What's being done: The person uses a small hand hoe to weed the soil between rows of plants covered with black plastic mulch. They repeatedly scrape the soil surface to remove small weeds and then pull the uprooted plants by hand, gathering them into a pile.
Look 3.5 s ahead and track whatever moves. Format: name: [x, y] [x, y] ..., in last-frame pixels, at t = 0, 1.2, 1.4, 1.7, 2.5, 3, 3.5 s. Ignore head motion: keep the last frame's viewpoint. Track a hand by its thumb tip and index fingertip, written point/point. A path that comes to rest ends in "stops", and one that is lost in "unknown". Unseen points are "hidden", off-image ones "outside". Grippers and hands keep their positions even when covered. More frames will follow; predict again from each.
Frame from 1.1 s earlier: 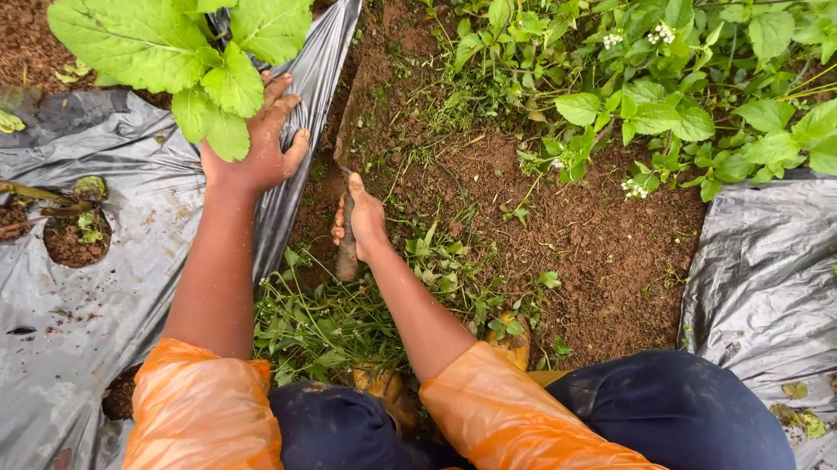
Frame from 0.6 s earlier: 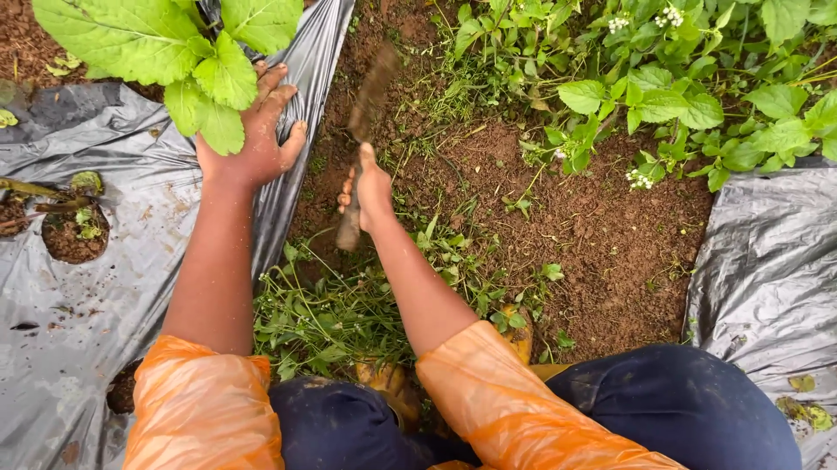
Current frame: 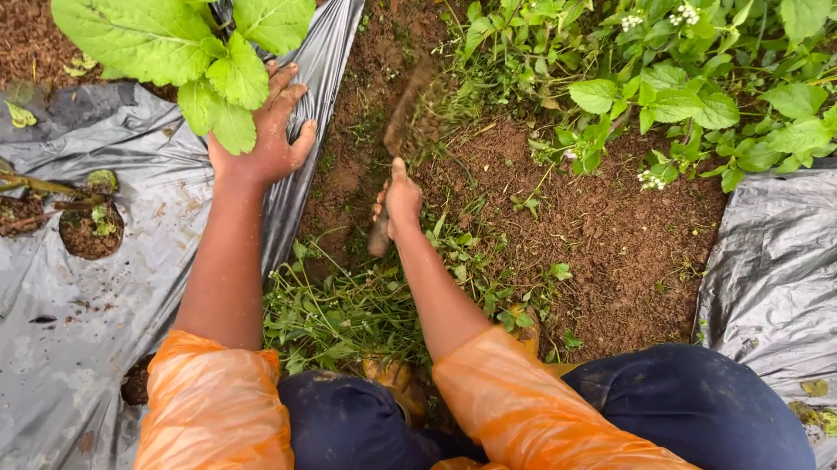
small hand hoe with a flat rusty blade: [396, 146] [361, 207] [353, 197] [400, 153] [423, 125] [469, 164] [697, 292]
right hand: [398, 161]/[385, 185] [347, 234]/[348, 239] [340, 228]/[342, 231] [382, 177]/[379, 185] [407, 154]/[409, 155] [469, 199]/[470, 205] [696, 347]/[715, 358]

